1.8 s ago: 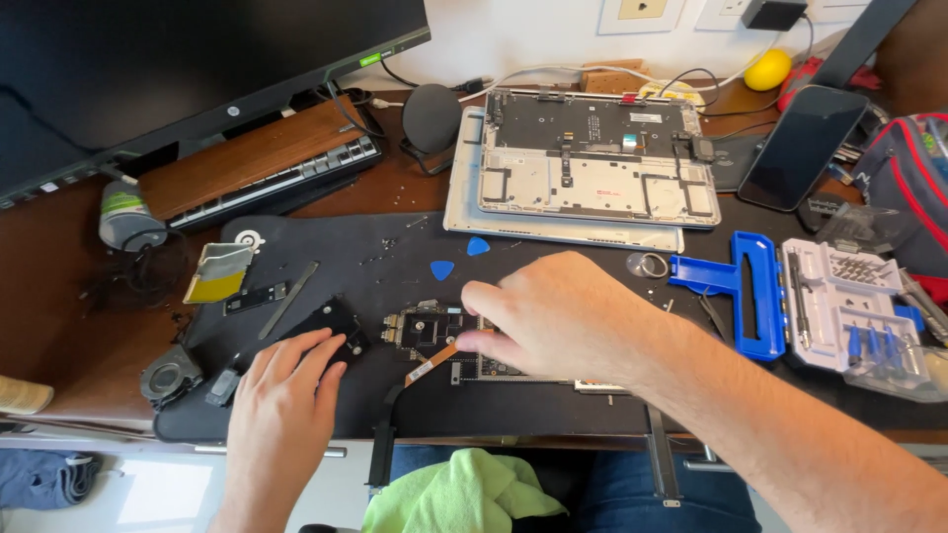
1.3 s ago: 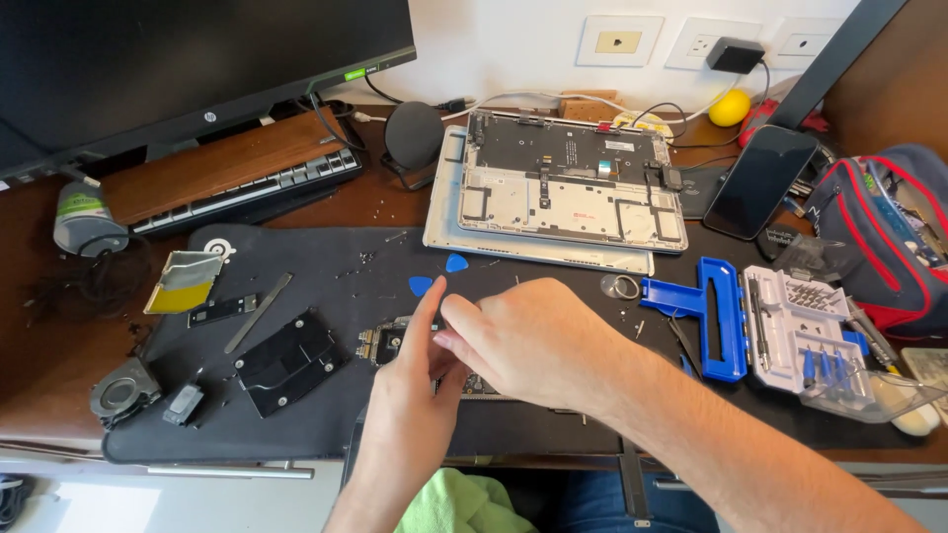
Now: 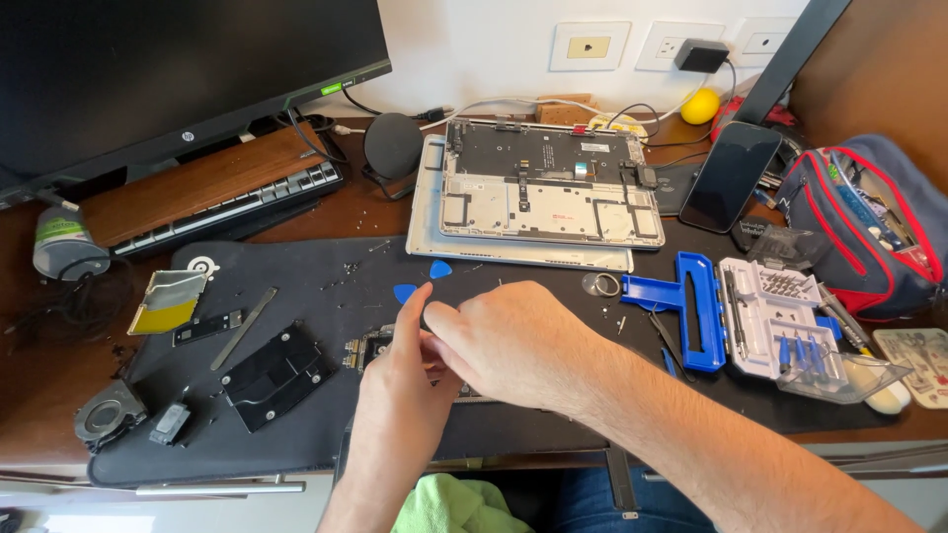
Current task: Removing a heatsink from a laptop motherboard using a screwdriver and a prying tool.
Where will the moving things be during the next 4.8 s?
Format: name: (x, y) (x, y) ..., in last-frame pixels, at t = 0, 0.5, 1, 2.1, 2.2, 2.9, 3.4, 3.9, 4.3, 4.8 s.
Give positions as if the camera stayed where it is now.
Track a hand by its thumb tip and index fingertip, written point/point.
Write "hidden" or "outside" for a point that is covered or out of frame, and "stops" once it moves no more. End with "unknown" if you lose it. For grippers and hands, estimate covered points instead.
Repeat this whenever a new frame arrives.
black precision screwdriver: hidden hidden (454, 347) (477, 335) (505, 318) (694, 277) (686, 287) (609, 321) (524, 344) (517, 344)
left hand: (454, 377)/(428, 290) (454, 373)/(448, 358) (430, 369)/(448, 354) (453, 369)/(446, 376) (454, 365)/(450, 373) (604, 329)/(609, 328) (577, 333)/(586, 323) (463, 385)/(483, 358) (454, 394)/(471, 367) (457, 388)/(470, 364)
right hand: (434, 347)/(457, 331) (448, 346)/(458, 342) (445, 351)/(459, 338) (477, 329)/(480, 321) (511, 311)/(510, 304) (722, 268)/(715, 273) (715, 280)/(713, 282) (624, 303)/(626, 296) (527, 333)/(533, 326) (519, 330)/(527, 322)

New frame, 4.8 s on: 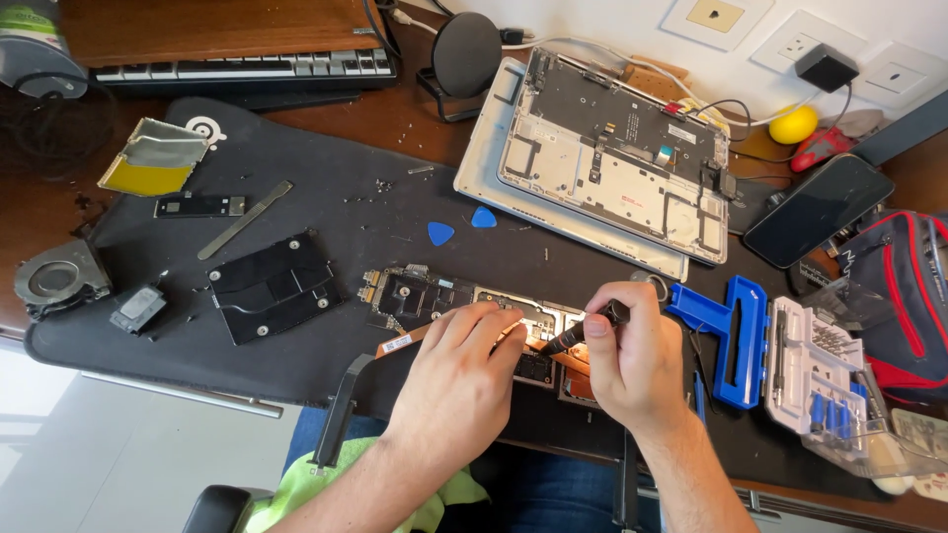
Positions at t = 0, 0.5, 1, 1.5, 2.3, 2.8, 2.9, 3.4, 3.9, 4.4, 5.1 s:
black precision screwdriver: (581, 330) (581, 329) (560, 339) hidden hidden hidden hidden hidden hidden hidden (591, 343)
left hand: (494, 356)/(516, 335) (492, 358)/(516, 334) (519, 348)/(531, 335) (569, 331)/(552, 352) (574, 349)/(563, 335) (570, 346)/(557, 339) (574, 350)/(557, 341) (575, 353)/(567, 340) (577, 352)/(580, 340) (575, 345)/(592, 337) (566, 339)/(587, 330)
right hand: (594, 317)/(594, 308) (584, 311)/(595, 307) (557, 324)/(589, 330) (564, 300)/(605, 322) (580, 326)/(587, 309) (579, 318)/(587, 297) (578, 322)/(579, 308) (581, 325)/(577, 312) (578, 334)/(575, 317) (578, 343)/(570, 314) (579, 343)/(582, 316)

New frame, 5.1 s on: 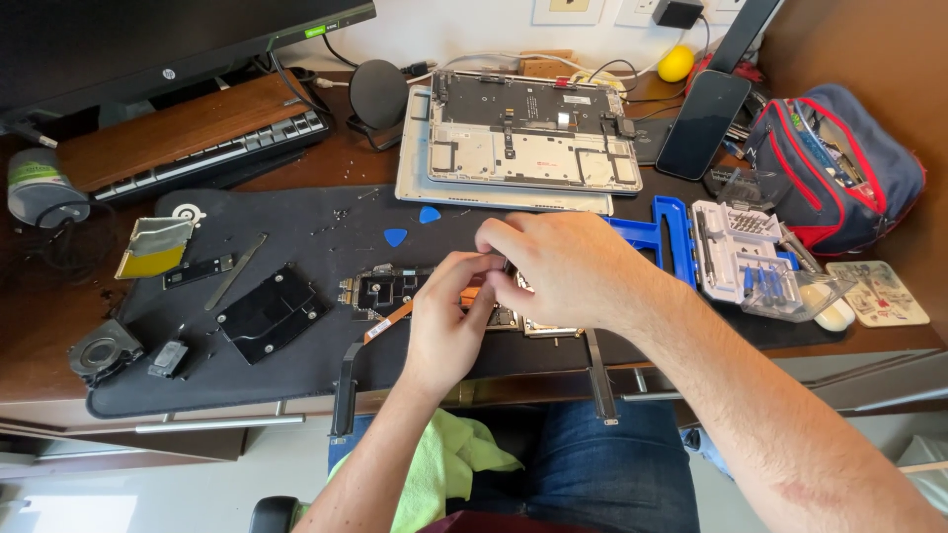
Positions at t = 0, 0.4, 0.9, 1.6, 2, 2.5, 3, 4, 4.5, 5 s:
black precision screwdriver: (508, 271) (510, 272) (511, 273) (525, 266) (626, 255) (664, 243) (692, 237) (657, 246) (649, 230) (649, 230)
left hand: (493, 277)/(507, 265) (476, 267)/(509, 270) (441, 261)/(468, 251) (458, 267)/(474, 250) (552, 286)/(542, 250) (584, 241)/(582, 246) (588, 258)/(594, 257) (494, 321)/(502, 315) (490, 351)/(488, 333) (506, 331)/(495, 271)
right hand: (498, 273)/(495, 253) (492, 270)/(495, 262) (503, 277)/(489, 256) (546, 262)/(534, 247) (655, 259)/(652, 248) (682, 254)/(684, 248) (682, 260)/(697, 259) (660, 263)/(679, 268) (611, 282)/(624, 288) (567, 377)/(597, 324)

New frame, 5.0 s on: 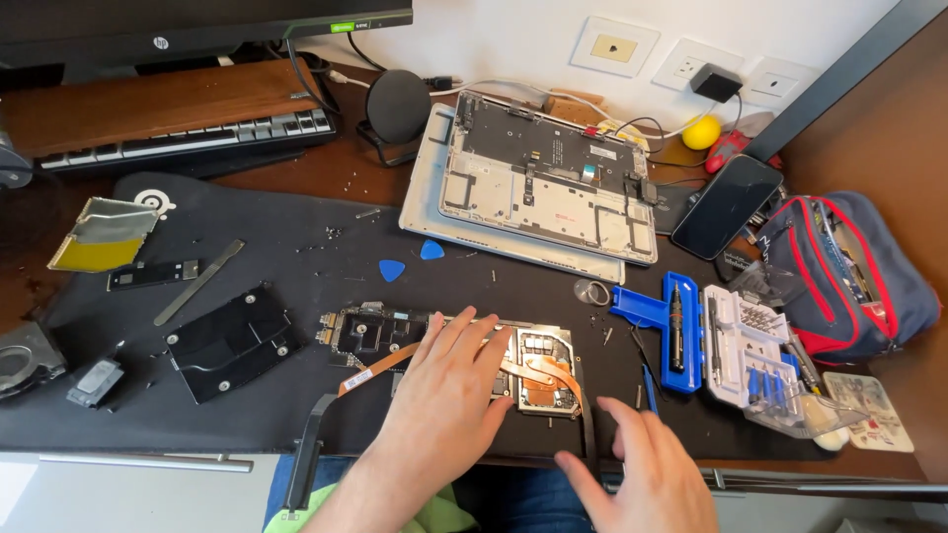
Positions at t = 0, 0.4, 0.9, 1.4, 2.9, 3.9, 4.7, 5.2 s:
black precision screwdriver: (677, 327) (677, 327) (677, 327) (677, 327) (677, 327) (677, 327) (731, 292) (662, 388)
left hand: (506, 398)/(505, 330) (512, 394)/(519, 321) (512, 397)/(520, 324) (512, 396)/(520, 326) (548, 388)/(530, 355) (540, 393)/(550, 374) (554, 396)/(551, 373) (539, 411)/(564, 399)
right hand: (562, 457)/(602, 403) (579, 479)/(605, 426) (585, 473)/(600, 429) (589, 473)/(599, 431) (694, 328)/(712, 359) (690, 369)/(684, 271) (732, 314)/(709, 288) (701, 401)/(695, 386)

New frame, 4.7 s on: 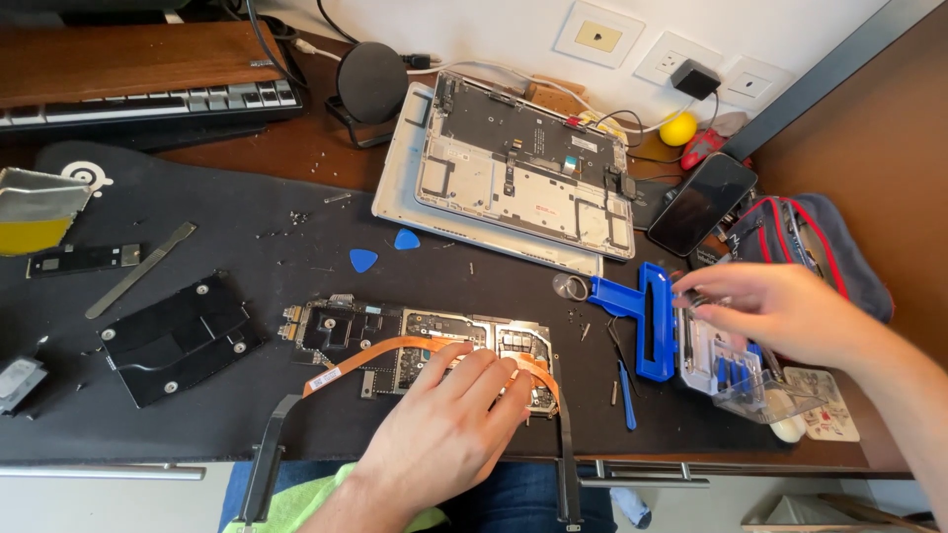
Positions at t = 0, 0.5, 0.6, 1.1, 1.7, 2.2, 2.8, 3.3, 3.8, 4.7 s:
black precision screwdriver: (702, 299) (639, 405) (622, 404) (602, 393) (601, 387) (596, 394) (566, 399) (583, 391) (585, 396) (589, 404)
left hand: (523, 406)/(521, 382) (507, 420)/(534, 407) (505, 419)/(532, 409) (512, 414)/(528, 406) (513, 418)/(527, 406) (513, 421)/(529, 406) (518, 418)/(530, 406) (559, 397)/(574, 386) (588, 412)/(600, 399) (538, 402)/(547, 387)
right hand: (700, 320)/(678, 292) (673, 413)/(666, 395) (647, 410)/(644, 396) (622, 397)/(625, 386) (611, 375)/(630, 382) (582, 380)/(633, 407) (577, 402)/(570, 390) (580, 410)/(565, 356) (597, 392)/(575, 339) (603, 396)/(575, 362)

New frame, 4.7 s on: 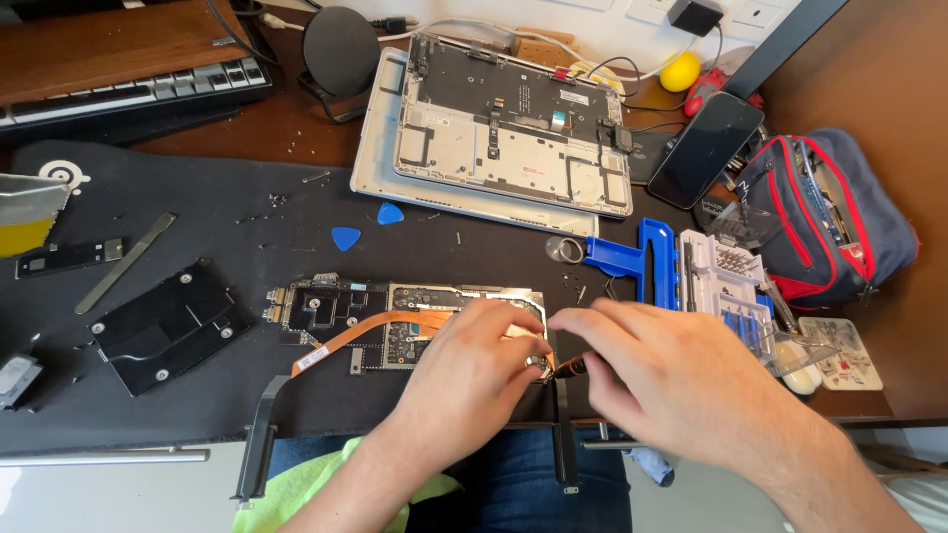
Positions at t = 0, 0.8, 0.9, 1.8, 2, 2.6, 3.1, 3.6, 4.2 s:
black precision screwdriver: (575, 366) (578, 367) (579, 366) (607, 361) (614, 358) (659, 348) (663, 356) (582, 303) (356, 282)
left hand: (531, 367)/(538, 352) (542, 366)/(533, 377) (543, 366)/(536, 373) (547, 378)/(540, 370) (550, 373)/(542, 371) (540, 284)/(554, 278) (506, 292)/(503, 276) (327, 355)/(330, 320) (267, 351)/(277, 349)
right hand: (594, 357)/(564, 324) (588, 372)/(571, 352) (583, 379)/(579, 355) (611, 356)/(610, 348) (625, 353)/(618, 343) (697, 352)/(687, 349) (691, 362)/(696, 353) (608, 287)/(591, 286) (359, 283)/(359, 273)

